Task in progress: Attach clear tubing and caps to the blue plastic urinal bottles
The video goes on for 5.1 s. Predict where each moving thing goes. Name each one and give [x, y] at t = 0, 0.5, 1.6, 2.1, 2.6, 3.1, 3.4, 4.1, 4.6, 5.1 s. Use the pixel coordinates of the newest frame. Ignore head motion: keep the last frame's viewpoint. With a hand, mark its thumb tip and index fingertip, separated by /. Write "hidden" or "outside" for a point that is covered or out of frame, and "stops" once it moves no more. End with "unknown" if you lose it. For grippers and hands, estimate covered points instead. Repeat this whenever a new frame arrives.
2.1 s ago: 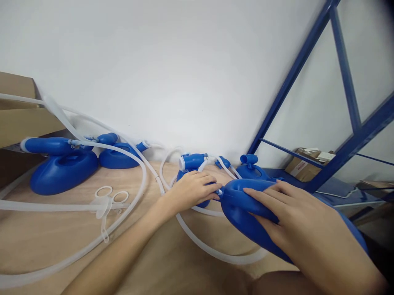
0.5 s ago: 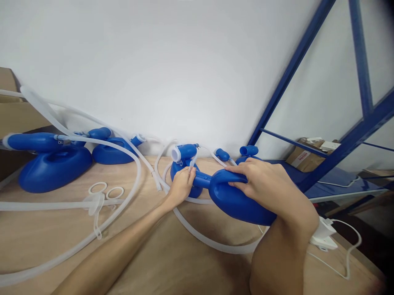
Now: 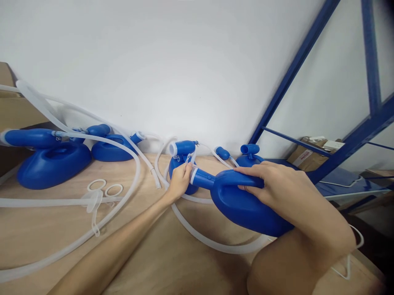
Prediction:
blue plastic urinal bottle: [249, 203] [278, 217] [223, 180] [152, 238] [146, 230] [149, 231] [147, 231] [139, 247] stops
clear corrugated tube with cap: [198, 200] [198, 200] [198, 200] [198, 200] [198, 200] [186, 191] [188, 175] [168, 189] [168, 186] [176, 180]
white plastic rim ring: [193, 175] [217, 190] hidden [95, 185] [103, 190] stops
left hand: [192, 163]/[198, 172] [204, 180]/[204, 176] [147, 163]/[135, 167] [116, 179]/[101, 182] [125, 165]/[121, 165] [152, 221]/[150, 198] [160, 210]/[156, 196] [152, 241]/[165, 211] [152, 236]/[160, 214] [160, 230]/[164, 204]
right hand: [243, 179]/[231, 172] [272, 193]/[258, 184] [230, 163]/[216, 156] [132, 231]/[136, 195] [179, 191]/[177, 179] [191, 203]/[193, 203] [195, 183]/[189, 176] [177, 205]/[169, 196] [169, 198]/[173, 196] [180, 198]/[184, 196]

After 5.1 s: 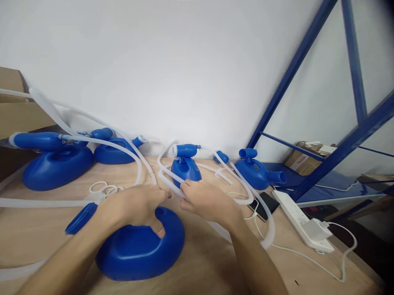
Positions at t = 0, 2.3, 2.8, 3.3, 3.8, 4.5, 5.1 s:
blue funnel receiver with handle: [222, 157] [205, 162] [211, 175] [217, 186] [219, 179] [242, 138] [165, 147]
clear corrugated tube with cap: [177, 182] [320, 133] [312, 197] [307, 238] [265, 239] [350, 112] [265, 196]
white plastic rim ring: hidden hidden hidden hidden hidden [222, 145] [138, 143]
left hand: [162, 229]/[165, 204] [151, 143]/[151, 170] [170, 223]/[182, 191] [177, 214]/[187, 183] [175, 217]/[177, 202] [187, 182]/[188, 155] [153, 140]/[147, 136]
right hand: [180, 199]/[185, 197] [373, 146]/[323, 155] unknown

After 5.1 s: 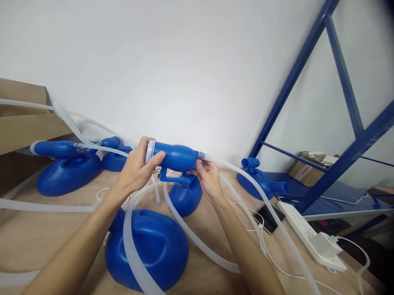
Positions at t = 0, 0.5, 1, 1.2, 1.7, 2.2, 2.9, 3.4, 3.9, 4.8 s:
blue funnel receiver with handle: [175, 157] [173, 157] [158, 150] [161, 153] [153, 159] [154, 153] [148, 163] [155, 160] [156, 169] [176, 160]
clear corrugated tube with cap: [268, 205] [260, 213] [281, 207] [282, 178] [229, 169] [229, 179] [229, 172] [229, 179] [236, 178] [228, 172]
white plastic rim ring: [150, 152] [147, 153] [127, 149] [136, 154] [134, 158] [138, 147] [128, 164] [141, 157] [141, 168] [138, 168]
left hand: [164, 150]/[157, 146] [162, 155]/[154, 144] [143, 144]/[140, 147] [146, 152]/[148, 145] [127, 142]/[138, 156] [134, 167]/[136, 156] [132, 173]/[139, 173] [142, 170]/[143, 171] unknown
right hand: [197, 158]/[193, 156] [198, 160]/[194, 162] [195, 147]/[192, 144] [210, 134]/[197, 140] [198, 145]/[196, 163] [187, 147]/[187, 157] [185, 146]/[185, 159] [184, 150]/[185, 162] [182, 155]/[182, 164] [203, 138]/[206, 152]

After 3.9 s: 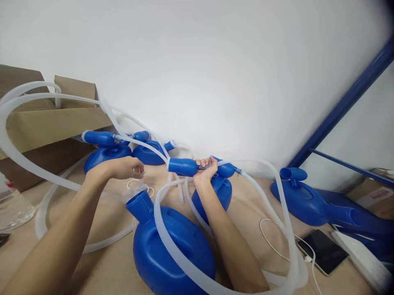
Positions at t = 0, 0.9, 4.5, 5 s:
blue funnel receiver with handle: [183, 167] [211, 162] [179, 215] [164, 216]
clear corrugated tube with cap: [282, 193] [277, 185] outside [359, 258]
right hand: [211, 155]/[210, 166] [244, 139]/[246, 155] [189, 281]/[193, 239] [190, 258]/[183, 215]

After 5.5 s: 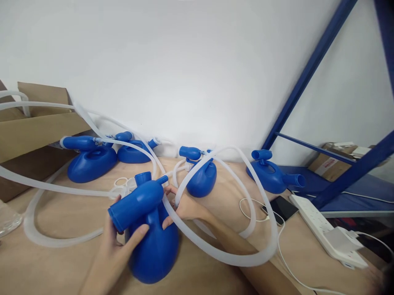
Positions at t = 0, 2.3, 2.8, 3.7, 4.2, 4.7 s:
blue plastic urinal bottle: [154, 244] [217, 169] stops
blue funnel receiver with handle: [138, 204] [244, 159] stops
clear corrugated tube with cap: [262, 257] hidden [227, 173] [184, 155] [196, 160] [200, 149]
left hand: [141, 218]/[125, 198] [269, 170]/[265, 151] [179, 146]/[183, 157] [172, 155]/[174, 161] [181, 176]/[177, 173] [177, 160]/[174, 147]

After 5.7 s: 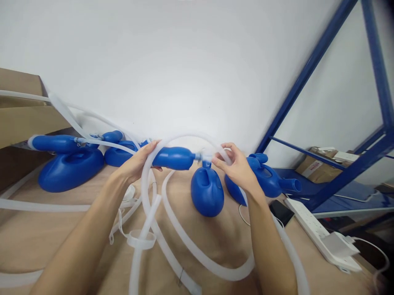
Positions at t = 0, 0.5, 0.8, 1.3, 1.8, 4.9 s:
clear corrugated tube with cap: [194, 135] [208, 133] stops
blue funnel receiver with handle: [174, 158] [174, 153] [175, 158] [172, 159] [171, 161] [140, 165]
clear corrugated tube with cap: [215, 269] [212, 271] [213, 272] [213, 273] [212, 275] [195, 256]
left hand: [161, 142]/[170, 143] [162, 138]/[164, 140] [162, 141]/[167, 142] [160, 144]/[164, 148] [159, 147]/[163, 151] [125, 178]/[130, 174]
right hand: [212, 157]/[218, 149] [201, 160]/[202, 155] [195, 166]/[195, 167] [193, 165]/[188, 153] [188, 167]/[187, 159] [146, 172]/[159, 170]

